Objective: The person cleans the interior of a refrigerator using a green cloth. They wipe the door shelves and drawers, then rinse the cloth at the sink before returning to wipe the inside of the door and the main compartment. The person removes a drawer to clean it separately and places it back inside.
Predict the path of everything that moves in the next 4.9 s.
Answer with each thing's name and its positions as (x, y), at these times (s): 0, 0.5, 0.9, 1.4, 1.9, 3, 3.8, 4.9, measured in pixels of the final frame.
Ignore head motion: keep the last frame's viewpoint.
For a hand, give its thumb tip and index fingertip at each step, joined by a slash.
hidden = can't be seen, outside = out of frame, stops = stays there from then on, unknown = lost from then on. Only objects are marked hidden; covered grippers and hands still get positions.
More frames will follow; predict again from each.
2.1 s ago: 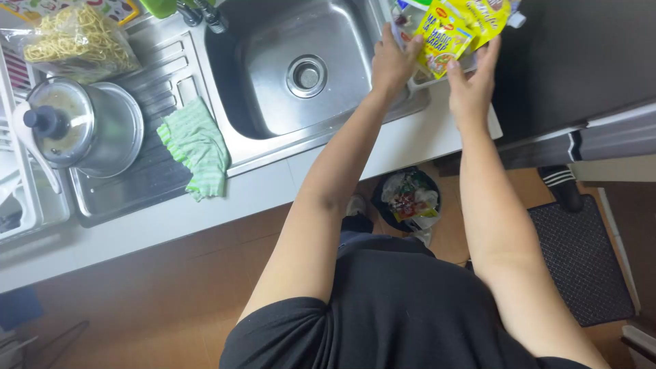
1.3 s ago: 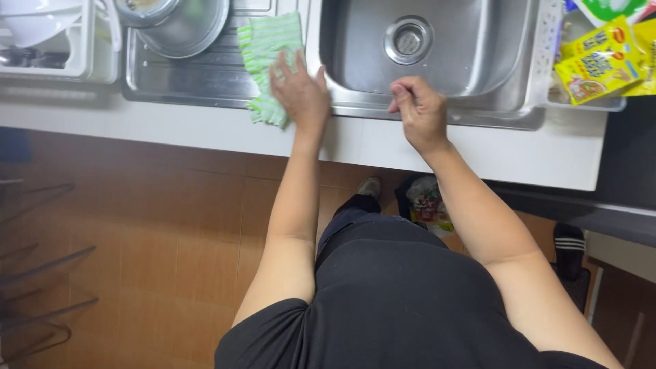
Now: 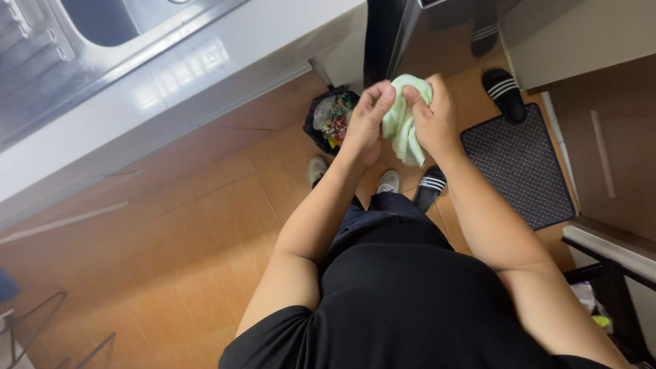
green striped cloth: (407, 115) (409, 85) (396, 88) (405, 44) (401, 29) (401, 56) (388, 48) (553, 29)
left hand: (387, 89)/(391, 83) (404, 96)/(415, 77) (380, 76)/(398, 81) (410, 56)/(402, 35) (405, 27)/(420, 24) (402, 87)/(420, 60) (393, 79)/(396, 53) (532, 66)/(545, 31)
right hand: (405, 88)/(417, 95) (420, 88)/(423, 62) (422, 119)/(392, 104) (427, 121)/(411, 100) (491, 107)/(466, 113) (490, 114)/(484, 111) (472, 83)/(465, 77) (543, 45)/(547, 25)

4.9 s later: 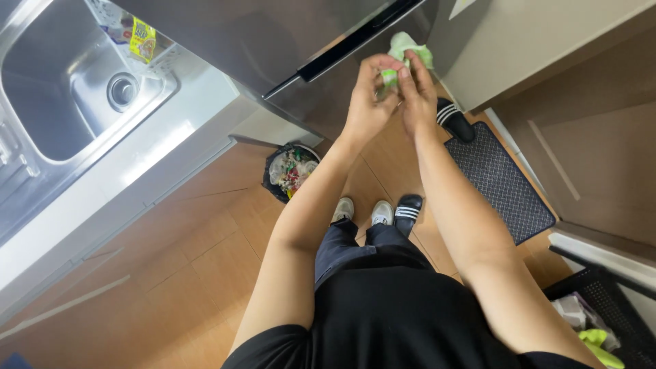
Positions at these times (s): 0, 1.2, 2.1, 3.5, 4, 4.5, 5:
green striped cloth: (405, 56) (374, 88) (337, 67) (491, 200) (436, 246) (438, 225) (503, 252)
refrigerator door with clear shelves: (348, 87) (348, 87) (351, 81) (448, 142) (513, 200) (518, 210) (593, 269)
left hand: (395, 92)/(392, 62) (333, 111)/(336, 101) (294, 112)/(269, 81) (384, 181)/(389, 157) (432, 235)/(439, 225) (466, 248)/(464, 248) (480, 231)/(506, 229)
right hand: (405, 70)/(408, 51) (373, 80)/(374, 68) (319, 93)/(322, 70) (477, 225)/(485, 214) (446, 266)/(461, 246) (536, 267)/(534, 259) (545, 304)/(540, 294)

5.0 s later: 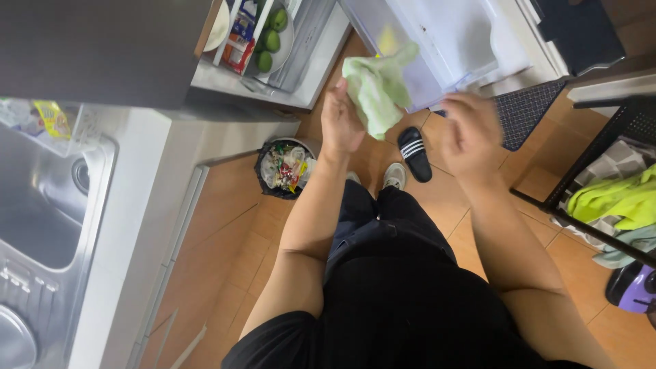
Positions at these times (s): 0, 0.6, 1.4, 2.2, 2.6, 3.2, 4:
green striped cloth: (377, 87) (458, 52) (469, 77) (448, 58) (484, 66) (423, 51) (485, 90)
refrigerator door with clear shelves: (466, 46) (516, 99) (492, 69) (498, 64) (487, 40) (477, 44) (473, 45)
left hand: (341, 81)/(368, 65) (450, 51)/(450, 36) (481, 104)/(487, 86) (463, 79)/(468, 56) (489, 86)/(510, 66) (431, 69)/(440, 49) (478, 103)/(487, 103)
right hand: (452, 112)/(443, 105) (507, 152)/(526, 152) (488, 121)/(518, 115) (485, 116)/(492, 108) (487, 110)/(491, 102) (483, 110)/(484, 102) (476, 111)/(480, 104)

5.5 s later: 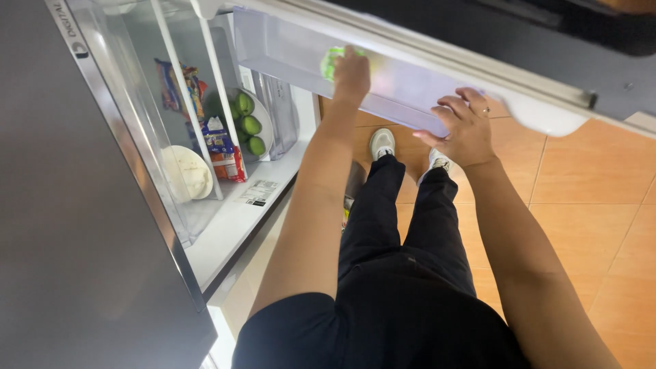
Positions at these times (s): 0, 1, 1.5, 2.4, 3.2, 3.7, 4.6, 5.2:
green striped cloth: (336, 63) (446, 98) (383, 56) (270, 47) (353, 50) (426, 45) (424, 47) (443, 69)
refrigerator door with clear shelves: (400, 56) (398, 47) (402, 38) (385, 34) (388, 40) (386, 36) (380, 40) (383, 47)
left hand: (359, 74)/(357, 65) (453, 86)/(451, 73) (367, 51)/(362, 31) (301, 50)/(276, 30) (359, 63)/(363, 33) (431, 59)/(448, 36) (429, 72)/(452, 31) (440, 87)/(457, 71)
right hand: (413, 137)/(434, 113) (438, 115)/(440, 114) (434, 112)/(438, 113) (433, 108)/(438, 110) (432, 106)/(440, 111) (434, 109)/(438, 110) (428, 108)/(432, 107) (433, 113)/(432, 114)

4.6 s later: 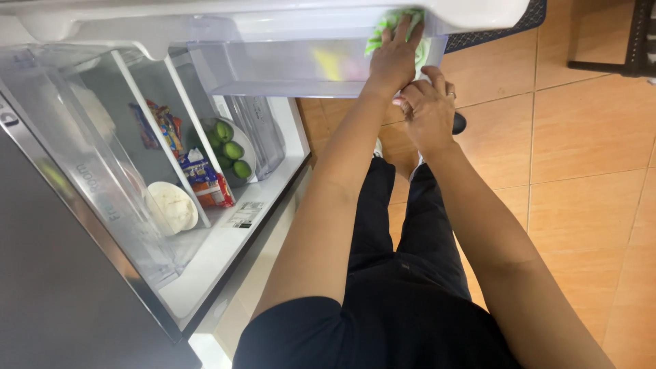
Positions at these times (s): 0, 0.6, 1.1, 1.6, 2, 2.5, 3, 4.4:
green striped cloth: (396, 36) (417, 57) (426, 73) (418, 52) (398, 69) (372, 90) hidden outside
refrigerator door with clear shelves: (333, 29) (338, 36) (342, 34) (341, 30) (342, 30) (355, 27) (359, 24) (130, 321)
left hand: (402, 62)/(422, 19) (415, 76)/(431, 59) (410, 86)/(417, 85) (423, 80)/(429, 71) (423, 82)/(425, 82) (384, 88)/(387, 81) (396, 72)/(397, 67) outside
right hand: (399, 98)/(401, 96) (404, 103)/(402, 103) (402, 104)/(408, 105) (407, 102)/(409, 102) (409, 101)/(410, 101) (411, 97)/(415, 100) (398, 102)/(403, 96) outside

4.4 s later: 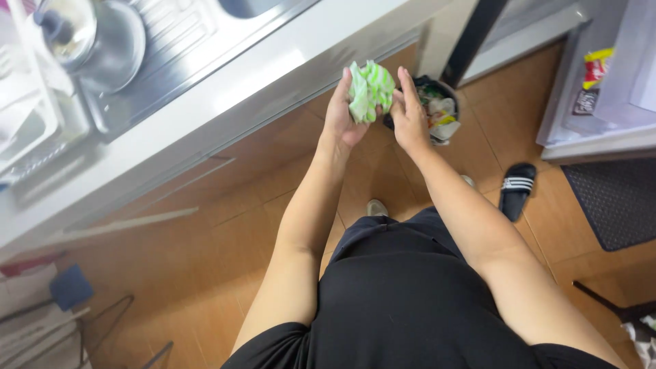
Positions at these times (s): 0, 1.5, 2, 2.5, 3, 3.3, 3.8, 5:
green striped cloth: (370, 90) outside outside outside outside outside outside outside
right hand: (389, 101)/(404, 69) outside outside outside outside outside outside outside

